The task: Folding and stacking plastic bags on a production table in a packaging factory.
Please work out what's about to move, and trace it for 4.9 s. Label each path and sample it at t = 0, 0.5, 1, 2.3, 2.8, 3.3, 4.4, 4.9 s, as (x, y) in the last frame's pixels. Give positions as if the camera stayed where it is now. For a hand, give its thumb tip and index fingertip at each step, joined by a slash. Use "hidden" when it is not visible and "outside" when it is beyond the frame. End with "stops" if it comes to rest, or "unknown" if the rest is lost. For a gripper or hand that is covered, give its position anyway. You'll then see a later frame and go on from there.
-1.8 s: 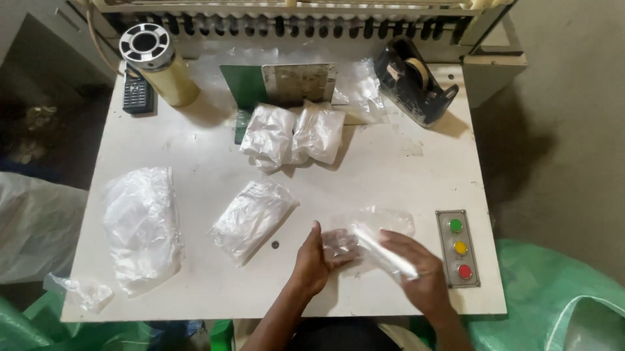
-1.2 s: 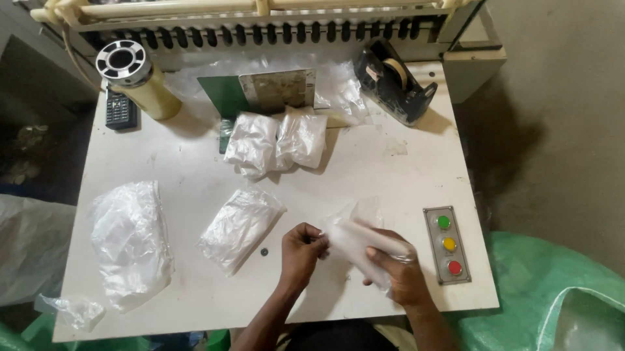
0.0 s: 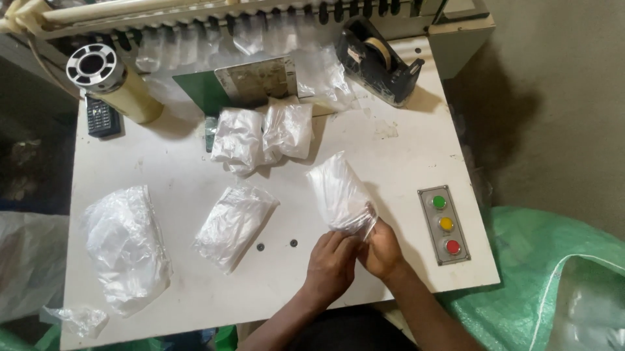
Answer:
folded plastic bag bundle: (342, 197) (314, 241) (322, 220) (338, 281) (318, 270) (277, 243) (315, 233) (364, 186)
left hand: (353, 244)/(359, 244) (315, 265)/(313, 233) (320, 237)/(310, 208) (332, 257)/(324, 257) (312, 257)/(312, 260) (276, 260)/(271, 252) (321, 241)/(321, 237) (255, 224)/(254, 221)
right hand: (365, 210)/(350, 215) (329, 222)/(321, 194) (298, 205)/(291, 188) (336, 259)/(342, 258) (369, 199)/(359, 196) (388, 59)/(391, 70) (324, 231)/(329, 224) (369, 199)/(374, 182)

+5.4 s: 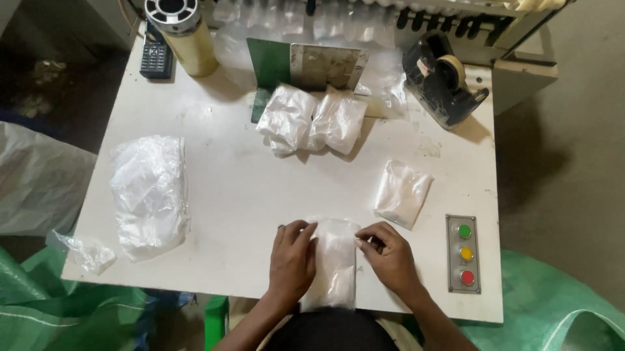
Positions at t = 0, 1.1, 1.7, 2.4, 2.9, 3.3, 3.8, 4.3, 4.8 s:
folded plastic bag bundle: (402, 193) (402, 193) (402, 193) (402, 193) (399, 198) (370, 162) (332, 120) stops
wrapped plastic bag bundle: (332, 263) (287, 249) (283, 243) (333, 242) (320, 242) (292, 155) (294, 111) stops
stack of clear plastic bags: hidden hidden hidden hidden hidden hidden (254, 39) (256, 42) (189, 89)
stack of clear plastic bags: hidden hidden hidden hidden hidden hidden (372, 75) (346, 59) (402, 145)
left hand: (315, 243)/(313, 223) (277, 243)/(274, 246) (280, 232)/(276, 229) (331, 242)/(331, 246) (300, 234)/(313, 213) (284, 147)/(272, 149) (207, 15)/(218, 64) (261, 48)/(251, 61) (190, 106)/(160, 93)
right hand: (355, 245)/(354, 233) (459, 116)/(450, 115) (475, 112)/(475, 120) (338, 245)/(340, 255) (409, 191)/(393, 177) (377, 165)/(382, 155) (399, 77)/(412, 95) (357, 76)/(363, 74) (421, 169)/(402, 152)

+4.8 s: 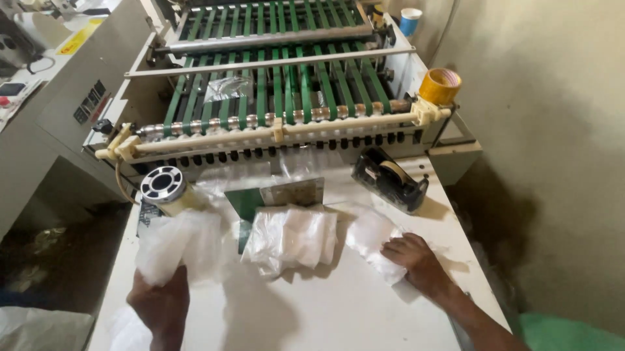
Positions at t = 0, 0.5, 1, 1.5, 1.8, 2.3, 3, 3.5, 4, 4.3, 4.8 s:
stack of clear plastic bags: (179, 248) outside (318, 314) (323, 338) outside outside outside (409, 345) outside outside outside
stack of clear plastic bags: (376, 242) (394, 265) stops
single clear wrapper bag: hidden hidden hidden hidden hidden hidden hidden outside outside (340, 346) (332, 325)
left hand: (181, 261)/(154, 257) outside/(311, 341) (314, 326)/(309, 319) outside outside/(299, 332) outside outside outside outside outside outside
right hand: (401, 259)/(379, 247) outside/(319, 338) (319, 319)/(319, 307) outside outside outside outside outside/(405, 327) outside outside outside

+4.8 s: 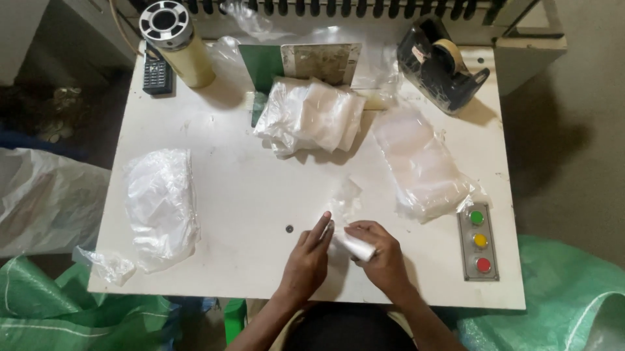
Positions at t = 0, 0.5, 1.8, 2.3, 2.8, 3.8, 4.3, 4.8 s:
stack of clear plastic bags: (352, 244) (318, 228) (337, 239) (333, 240) (336, 264) (333, 276) (281, 240) (321, 221)
single clear wrapper bag: (344, 207) (314, 224) hidden hidden hidden hidden hidden hidden
left hand: (316, 243)/(326, 227) (344, 252)/(346, 248) (320, 261)/(314, 225) (347, 251)/(351, 252) (329, 240)/(324, 224) (319, 263)/(313, 270) (276, 245)/(271, 244) (337, 238)/(340, 238)
right hand: (347, 253)/(342, 231) (342, 233)/(341, 232) (280, 253)/(286, 212) (377, 228)/(371, 200) (346, 246)/(347, 232) (376, 213)/(371, 213) (473, 58)/(470, 72) (409, 172)/(408, 175)

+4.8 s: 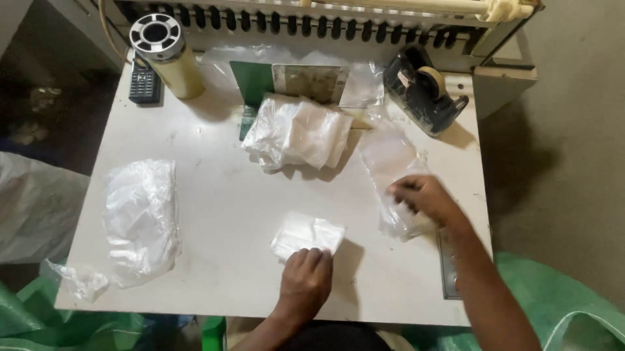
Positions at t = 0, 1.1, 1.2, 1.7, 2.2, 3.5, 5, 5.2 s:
stack of clear plastic bags: (307, 237) (239, 191) stops
stack of clear plastic bags: (395, 177) (392, 191) (387, 207) (355, 214) (324, 238) (358, 249) (338, 280) (356, 264)
left hand: (322, 255)/(326, 255) (268, 238)/(263, 225) (296, 245)/(285, 225) (342, 245)/(339, 240) (309, 261)/(309, 263) (148, 240)/(141, 245) (324, 254)/(318, 254) (317, 258)/(309, 260)
right hand: (393, 190)/(392, 193) (385, 182)/(408, 168) (378, 197)/(392, 183) (355, 239)/(349, 228) (359, 260)/(357, 230) (364, 254)/(362, 239) (350, 278)/(343, 261) (361, 264)/(362, 258)

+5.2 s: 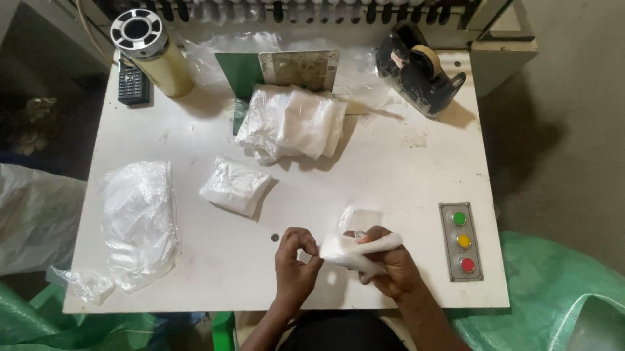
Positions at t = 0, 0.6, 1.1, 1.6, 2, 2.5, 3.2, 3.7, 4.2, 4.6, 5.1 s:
stack of clear plastic bags: (357, 251) (341, 222) (337, 212) (331, 252) (331, 249) (322, 246) (339, 274) (340, 289) (325, 270) (282, 243) (271, 242)
single clear wrapper bag: (355, 224) (333, 204) (335, 208) hidden hidden hidden hidden hidden hidden hidden hidden
left hand: (319, 248)/(312, 250) (340, 234)/(341, 232) (361, 265)/(363, 263) (345, 277)/(343, 241) (328, 270)/(322, 231) (354, 264)/(351, 249) (333, 246)/(326, 233) (337, 266)/(329, 267) (318, 258)/(309, 263) (273, 249)/(266, 249) (265, 246)/(259, 246)
right hand: (364, 250)/(365, 244) (349, 238)/(345, 225) (364, 234)/(352, 231) (391, 215)/(383, 198) (291, 261)/(297, 221) (378, 200)/(372, 185) (348, 246)/(349, 233) (342, 267)/(350, 268) (390, 204)/(384, 204) (456, 55)/(444, 74) (459, 98)/(460, 107)

